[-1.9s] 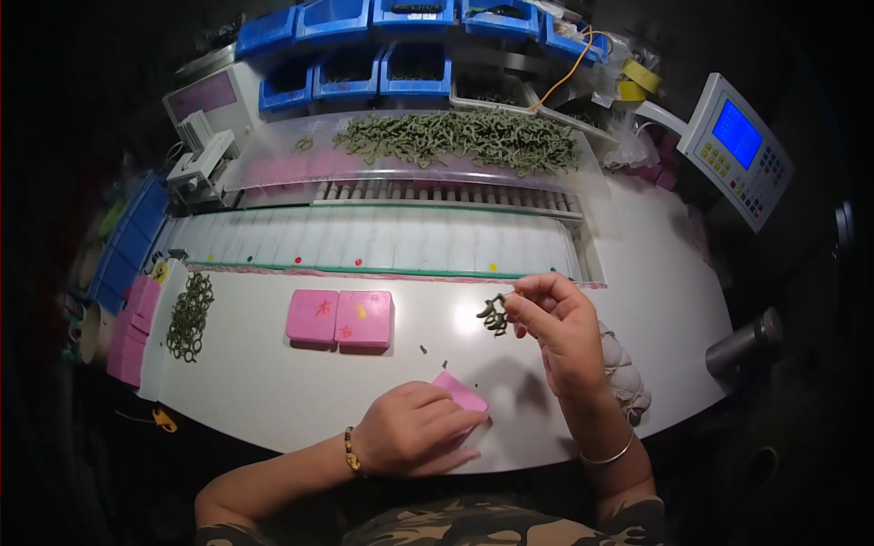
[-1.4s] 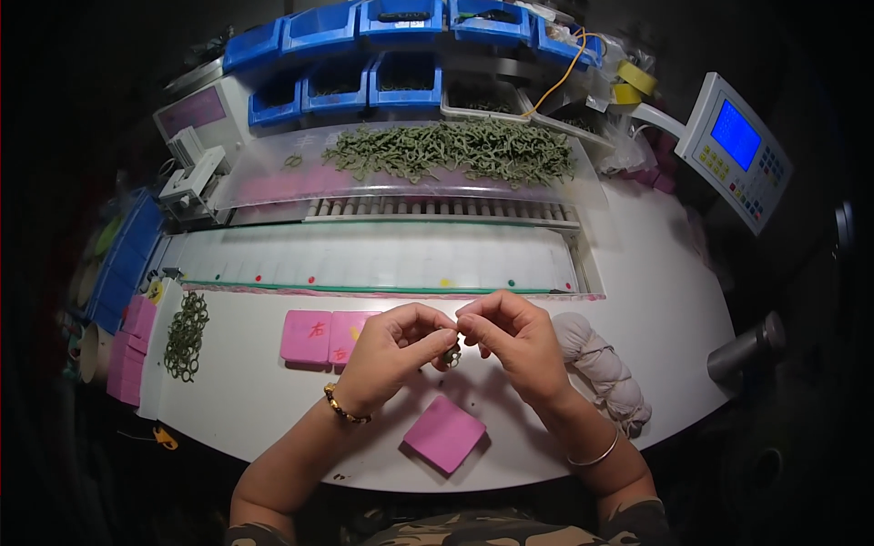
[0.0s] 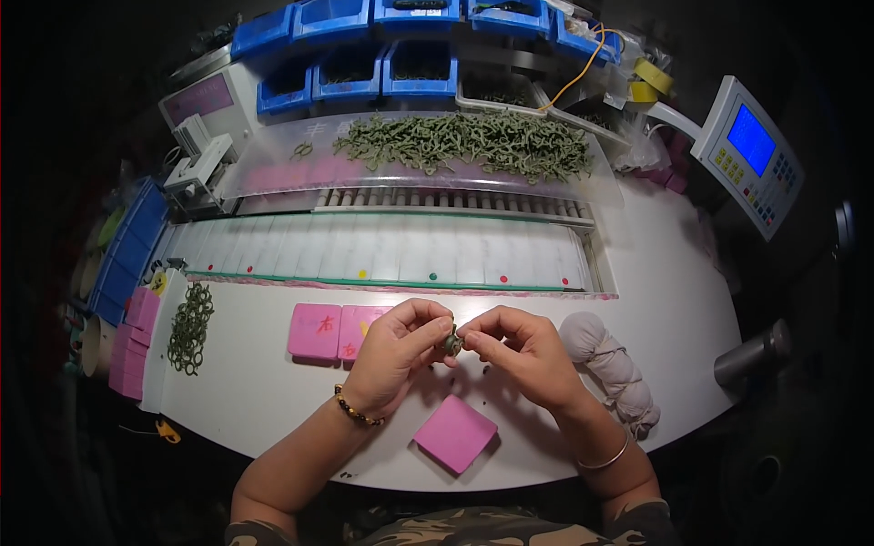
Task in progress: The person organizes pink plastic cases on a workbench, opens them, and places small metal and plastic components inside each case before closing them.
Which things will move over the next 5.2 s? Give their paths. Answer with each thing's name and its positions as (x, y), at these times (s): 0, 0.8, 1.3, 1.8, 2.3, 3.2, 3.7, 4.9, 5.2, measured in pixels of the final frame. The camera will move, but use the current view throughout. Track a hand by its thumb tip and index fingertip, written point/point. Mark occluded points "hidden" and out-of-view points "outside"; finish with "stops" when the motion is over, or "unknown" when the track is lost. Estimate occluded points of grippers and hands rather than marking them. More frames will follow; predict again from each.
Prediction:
small green molded piece: (452, 343) (456, 343) (456, 340) (454, 335) (458, 334) (452, 326) (454, 321) (448, 319) (428, 271)
left hand: (442, 319)/(448, 319) (447, 325)/(452, 319) (441, 321)/(446, 315) (439, 320)/(450, 300) (442, 329)/(447, 310) (432, 312)/(441, 308) (430, 308)/(434, 313) (422, 300)/(428, 319) (409, 252)/(410, 265)
right hand: (469, 339)/(462, 335) (474, 342)/(467, 336) (478, 330)/(468, 326) (469, 340)/(465, 327) (460, 357)/(469, 337) (474, 333)/(483, 317) (479, 325)/(478, 305) (482, 321)/(479, 308) (487, 318)/(482, 306)

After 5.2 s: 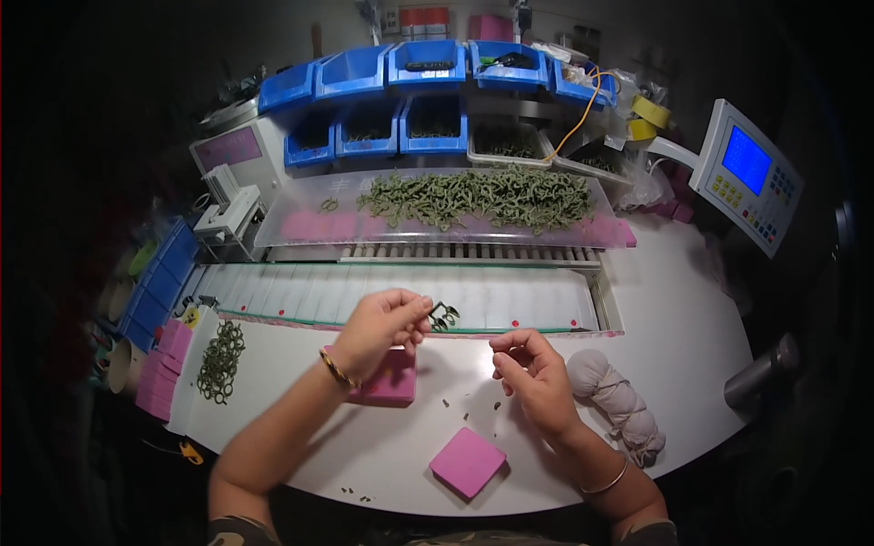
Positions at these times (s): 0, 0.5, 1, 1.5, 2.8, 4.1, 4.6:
pink square mold case: (467, 463) (467, 463) (467, 463) (470, 440) (464, 426) hidden (470, 439)
tied white cloth pouch: (617, 405) (617, 405) (617, 405) (617, 405) (617, 405) (502, 460) (490, 414)
left hand: (425, 300)/(426, 312) (488, 141)/(486, 158) (477, 346)/(466, 341) (473, 467)/(461, 443) (453, 481)/(445, 378) unknown
right hand: (496, 358)/(492, 347) (491, 359)/(488, 348) (509, 346)/(509, 331) (542, 399)/(548, 376) (495, 479)/(491, 464) (512, 481)/(469, 463) (497, 430)/(459, 410)

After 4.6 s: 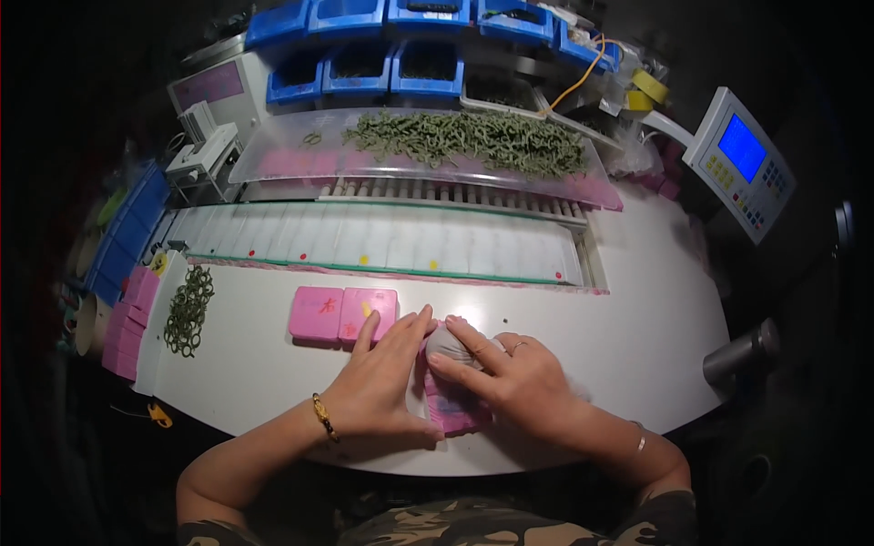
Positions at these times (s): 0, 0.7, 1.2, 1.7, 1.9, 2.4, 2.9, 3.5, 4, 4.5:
pink square mold case: (455, 389) (456, 370) (461, 364) (458, 342) (462, 344) (463, 345) (467, 329) (294, 226) (261, 206) (196, 213)
tied white cloth pouch: (481, 360) (581, 340) (593, 357) stops
left hand: (440, 434)/(424, 307) (438, 431)/(423, 308) (439, 420)/(430, 304) (431, 368)/(433, 324) (436, 363)/(435, 320) (434, 356)/(429, 316) (470, 383)/(444, 328) (310, 238)/(286, 224) (279, 214)/(250, 198) (371, 346)/(360, 285)
right hand: (485, 380)/(445, 356) (570, 349)/(550, 315) (469, 341)/(465, 289) (486, 372)/(477, 318) (476, 369)/(476, 327) (472, 364)/(480, 336) (481, 326)/(488, 317) (475, 419)/(468, 395) (476, 397)/(470, 366) (498, 368)/(500, 337)

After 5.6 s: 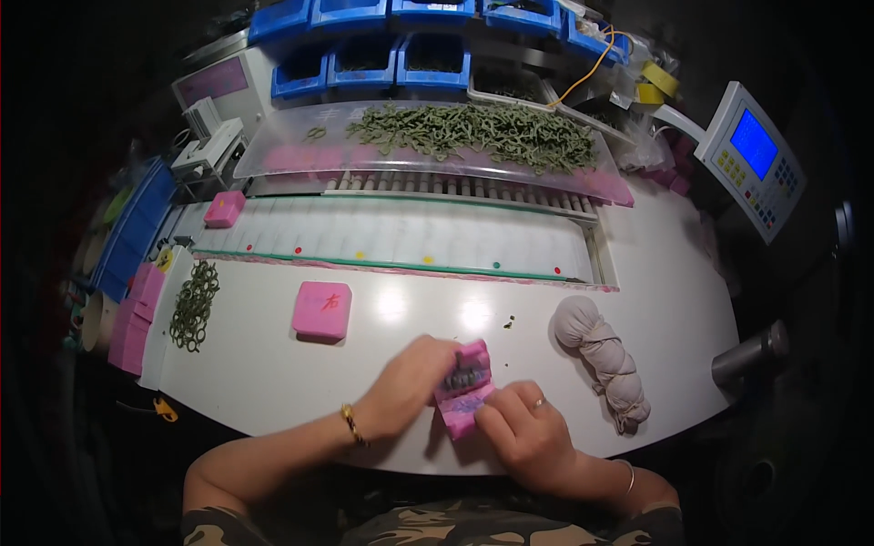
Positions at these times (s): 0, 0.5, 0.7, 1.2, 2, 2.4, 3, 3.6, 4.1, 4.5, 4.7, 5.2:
small green molded piece: (464, 377) (464, 377) (457, 386) (456, 383) (456, 384) (457, 377) (454, 381) (468, 372) (493, 281) (488, 286) (479, 294) (469, 307)
left hand: (447, 359)/(460, 353) (444, 355)/(456, 350) (448, 356)/(462, 355) (446, 350)/(459, 349) (448, 347)/(457, 346) (449, 342)/(458, 344) (447, 345)/(454, 346) (444, 336)/(448, 334) (467, 356)/(462, 328) (475, 308)/(472, 279) (473, 310)/(471, 284) (471, 320)/(464, 302)
right hand: (492, 430)/(483, 410) (475, 381)/(474, 358) (477, 388)/(468, 362) (473, 384)/(471, 369) (475, 377)/(470, 362) (472, 381)/(473, 366) (472, 383)/(470, 370) (488, 371)/(488, 357) (509, 275)/(513, 267) (508, 288)/(514, 282) (500, 295)/(507, 286) (490, 308)/(490, 303)

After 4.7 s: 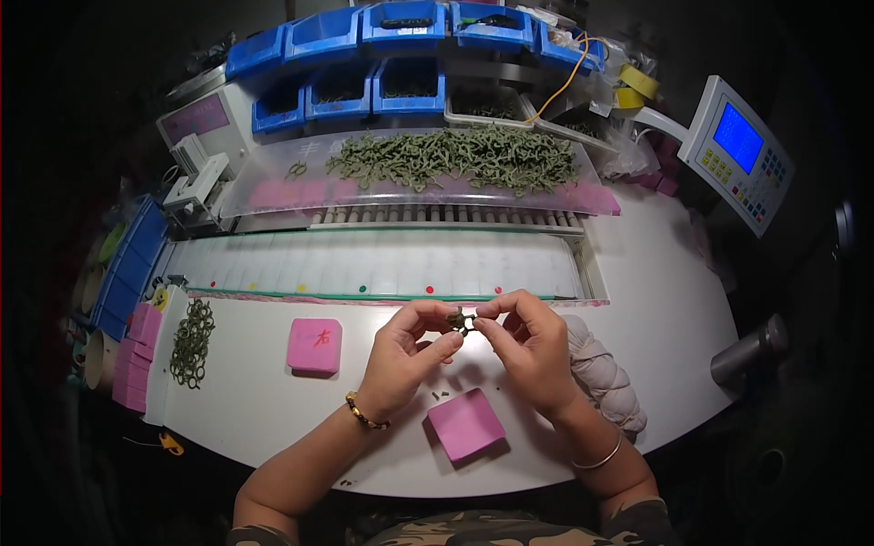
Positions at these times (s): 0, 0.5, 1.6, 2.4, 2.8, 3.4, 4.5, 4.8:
small green molded piece: (462, 324) (453, 337) (460, 325) (437, 335) (435, 345) (439, 340) (449, 326) (451, 333)
left hand: (458, 339)/(454, 312) (457, 349)/(448, 332) (418, 312)/(437, 316) (446, 342)/(453, 322) (453, 349)/(440, 315) (447, 348)/(427, 298) (452, 344)/(436, 306) (452, 350)/(447, 331)
right hand: (484, 322)/(490, 314) (474, 336)/(474, 330) (480, 324)/(480, 321) (469, 344)/(466, 336) (464, 353)/(471, 348) (482, 330)/(485, 354) (470, 340)/(461, 318) (481, 326)/(478, 295)

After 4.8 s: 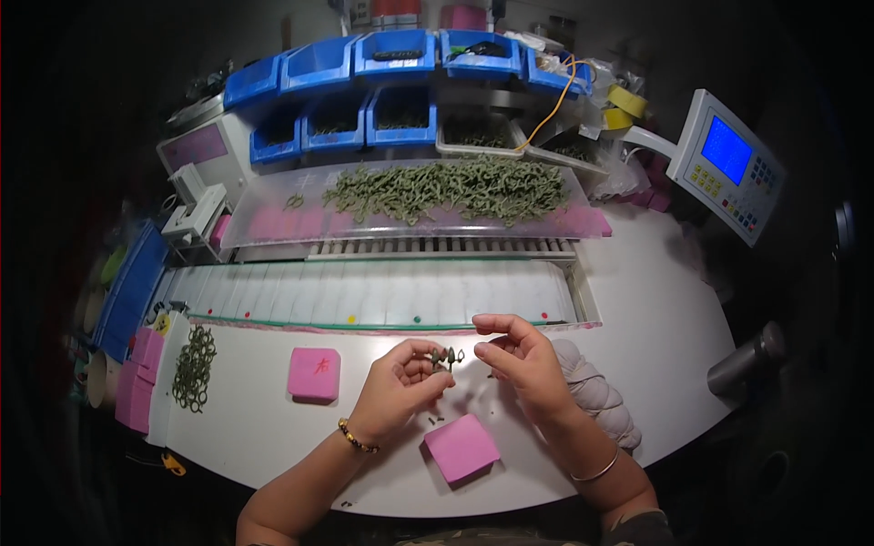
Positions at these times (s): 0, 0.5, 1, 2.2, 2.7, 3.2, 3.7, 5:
pink square mold case: (462, 448) (462, 448) (462, 448) (450, 425) (448, 425) (444, 412) hidden hidden
tied white cloth pouch: (597, 400) (597, 400) (597, 400) (597, 400) (597, 400) (597, 400) (597, 400) (500, 453)
left hand: (447, 376)/(443, 357) (451, 373)/(453, 359) (575, 199)/(531, 162) (440, 402)/(429, 384) (439, 415)/(436, 376) (437, 472)/(429, 373) unknown
right hand: (475, 352)/(472, 322) (546, 305)/(531, 352) (566, 323)/(558, 382) (479, 465)/(478, 446) (472, 475)/(477, 471) (438, 500)/(425, 459) (550, 428)/(551, 390) (503, 473)/(457, 457)

